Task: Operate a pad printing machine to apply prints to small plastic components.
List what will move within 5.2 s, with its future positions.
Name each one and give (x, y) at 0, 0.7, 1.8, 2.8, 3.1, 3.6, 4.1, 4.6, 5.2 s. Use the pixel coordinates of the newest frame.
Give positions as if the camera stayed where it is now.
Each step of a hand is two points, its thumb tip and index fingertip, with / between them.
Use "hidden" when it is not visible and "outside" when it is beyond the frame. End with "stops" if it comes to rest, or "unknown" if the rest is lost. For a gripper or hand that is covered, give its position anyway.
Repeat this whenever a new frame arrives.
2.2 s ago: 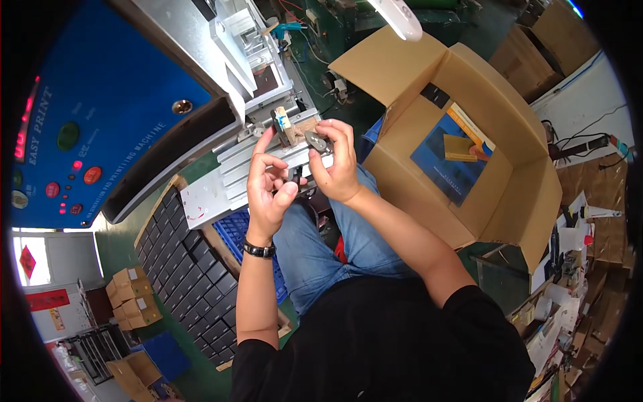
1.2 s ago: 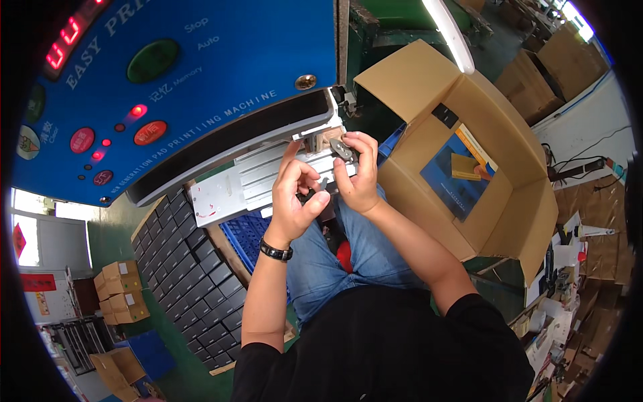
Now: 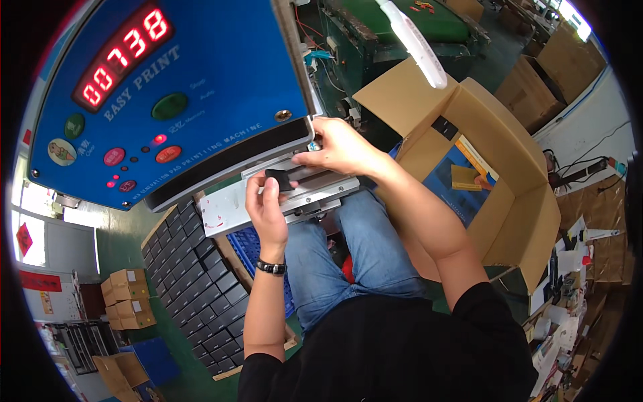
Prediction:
small black plastic casing: hidden (471, 165) (453, 135) stops
small black plastic casing: (278, 180) hidden (336, 141) (343, 143) (455, 162) (462, 145) (465, 139) (457, 141) (457, 141)
small black plastic casing: hidden hidden (210, 246) hidden hidden hidden (309, 154) (309, 154) (378, 147)
left hand: (271, 180)/(280, 182) (305, 143)/(304, 158) (227, 242)/(211, 247) (307, 153)/(296, 163) (312, 147)/(307, 155) (262, 212)/(251, 222) (232, 270)/(212, 271) (219, 263)/(208, 261) (305, 149)/(305, 167)
right hand: (306, 166)/(298, 141) (457, 164)/(467, 165) (452, 135)/(455, 134) (334, 166)/(338, 132) (453, 169)/(464, 162) (463, 146)/(472, 152) (469, 143)/(474, 150) (370, 154)/(364, 135) (378, 164)/(385, 133)

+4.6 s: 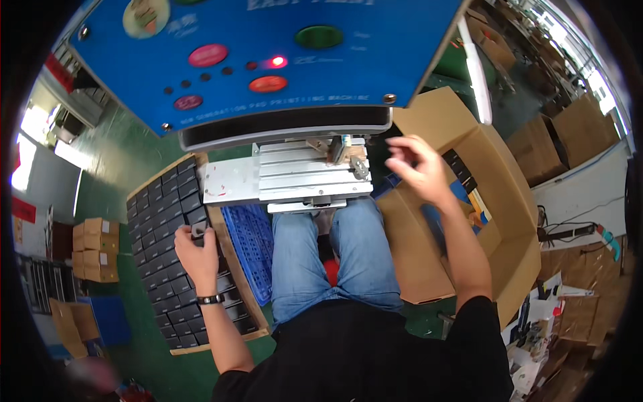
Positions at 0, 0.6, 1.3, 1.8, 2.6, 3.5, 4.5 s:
small black plastic casing: (335, 149) (403, 159) (469, 190) (472, 184) (474, 189) stops
small black plastic casing: (199, 230) hidden hidden (345, 142) (341, 140) (476, 200) (483, 200)
small black plastic casing: hidden hidden hidden (210, 251) (257, 183) hidden (336, 145)
left hand: (208, 233)/(196, 228) (333, 142)/(326, 159) (247, 204)/(236, 216) (224, 250)/(203, 248) (276, 179)/(266, 173) (307, 194)/(287, 200) (221, 213)/(207, 202)
right hand: (390, 164)/(389, 145) (398, 175)/(411, 149) (468, 193)/(472, 202) (477, 184)/(481, 191) (330, 158)/(330, 132) (474, 204)/(481, 211) (356, 155)/(356, 131)

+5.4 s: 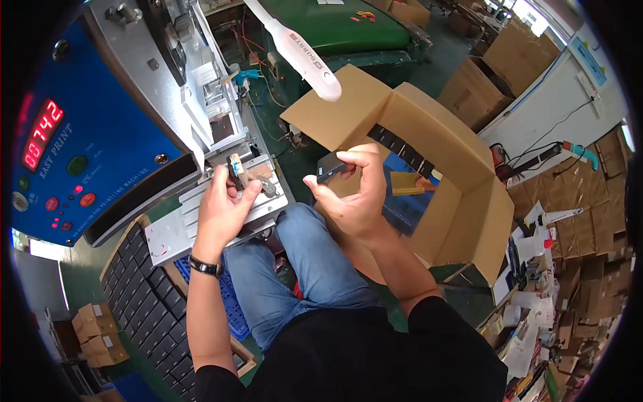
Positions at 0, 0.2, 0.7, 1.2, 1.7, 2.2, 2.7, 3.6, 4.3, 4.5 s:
small black plastic casing: (331, 166) (339, 154) (356, 139) (358, 139) (432, 169) (426, 169) stops
small black plastic casing: (233, 177) (229, 172) (229, 172) (229, 172) (229, 172) (229, 172) (229, 172) (432, 145) (435, 175) (445, 178)
small black plastic casing: hidden hidden hidden hidden (153, 297) (145, 296) (148, 251) hidden hidden (213, 189)
left hand: (251, 180)/(233, 189) (224, 216)/(209, 224) (166, 287)/(152, 295) (164, 295)/(149, 304) (156, 291)/(146, 293) (148, 288)/(139, 294) (147, 253)/(149, 254) (228, 168)/(229, 180) (155, 294)/(152, 296) (150, 297)/(147, 299)
right hand: (312, 181)/(335, 154) (320, 168)/(348, 149) (335, 149)/(365, 137) (337, 147)/(365, 137) (431, 170)/(439, 174) (433, 171)/(439, 175) (319, 156)/(320, 143) (432, 152)/(439, 158) (427, 168)/(430, 176) (417, 174)/(420, 179)

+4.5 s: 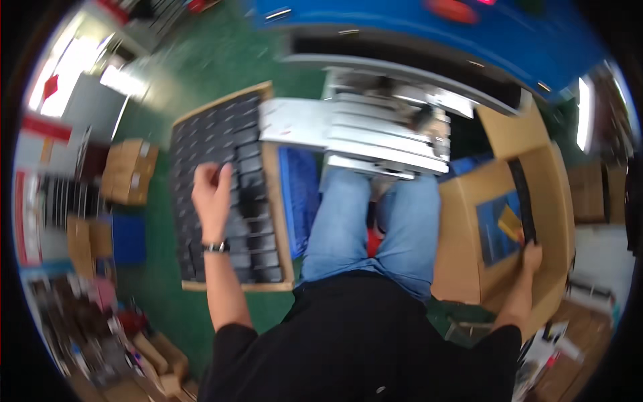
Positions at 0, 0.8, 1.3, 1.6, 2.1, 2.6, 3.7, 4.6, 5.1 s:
small black plastic casing: (421, 119) (421, 119) (435, 114) (534, 174) (539, 250) (529, 247) stops
small black plastic casing: hidden (241, 144) (320, 123) hidden hidden hidden hidden hidden hidden
left hand: (224, 171)/(218, 172) (251, 148)/(235, 139) (339, 124)/(325, 110) (407, 113)/(400, 112) (392, 113)/(382, 115) (227, 148)/(212, 145) (220, 161)/(205, 156) (215, 162)/(199, 157) (214, 168)/(200, 161)
right hand: (514, 220)/(512, 225) (494, 167)/(498, 171) (410, 124)/(422, 94) (523, 176)/(532, 179) (535, 254)/(536, 255) (529, 253)/(529, 254) (522, 254)/(522, 255) (549, 247)/(545, 250) (533, 193)/(531, 192)

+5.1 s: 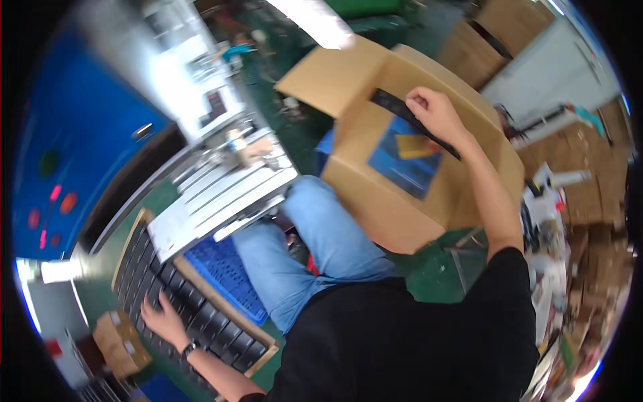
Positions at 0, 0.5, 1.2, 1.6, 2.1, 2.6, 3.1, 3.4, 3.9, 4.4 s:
small black plastic casing: hidden (224, 145) (464, 144) (459, 152) stops
small black plastic casing: hidden hidden hidden hidden hidden hidden (162, 298) (163, 287) (151, 284) hidden
left hand: (159, 298)/(147, 299) (168, 292)/(151, 288) (169, 280)/(150, 274) (169, 300)/(152, 298) (172, 287)/(153, 283) (162, 297)/(148, 300) (162, 298)/(151, 303) (170, 286)/(155, 289) (162, 284)/(142, 285) (248, 152)/(238, 164)
right hand: (411, 108)/(410, 109) (226, 174)/(227, 149) (464, 143)/(469, 143) (460, 151)/(464, 154) (470, 147)/(470, 149) (410, 126)/(413, 125) (348, 149)/(353, 149) (299, 142)/(299, 135) (249, 157)/(245, 135) (334, 179)/(330, 169)

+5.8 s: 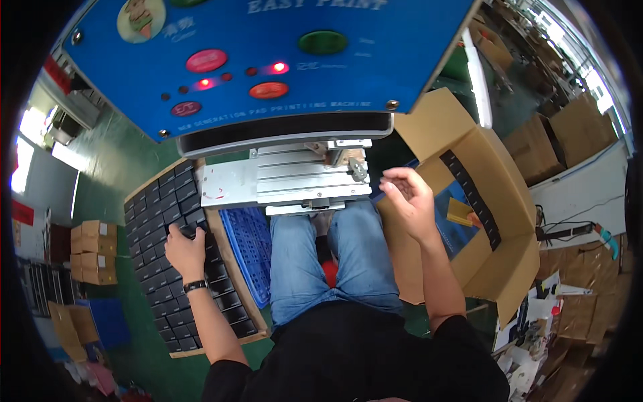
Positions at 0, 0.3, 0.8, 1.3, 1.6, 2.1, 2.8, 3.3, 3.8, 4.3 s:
small black plastic casing: (331, 154) (331, 154) (335, 145) (403, 166) (394, 189) (338, 214) (336, 209) (305, 194) (316, 165) (326, 139)
small black plastic casing: (188, 231) (182, 228) (241, 184) (302, 163) (338, 151) (338, 151) (338, 151) (338, 145) (435, 196) (452, 182)
left hand: (197, 231)/(179, 230) (194, 220)/(182, 218) (238, 189)/(236, 190) (336, 142)/(326, 149) (333, 181)/(318, 180) (336, 234)/(340, 197) (337, 227)/(338, 193) (315, 214)/(304, 179) (332, 166)/(327, 141) (345, 181)/(323, 148)
right hand: (385, 188)/(385, 176) (361, 166)/(364, 145) (332, 160)/(333, 137) (393, 185)/(406, 153) (394, 203)/(404, 171) (342, 235)/(337, 198) (354, 217)/(354, 179) (328, 160)/(328, 133) (431, 209)/(444, 192) (446, 188)/(449, 195)

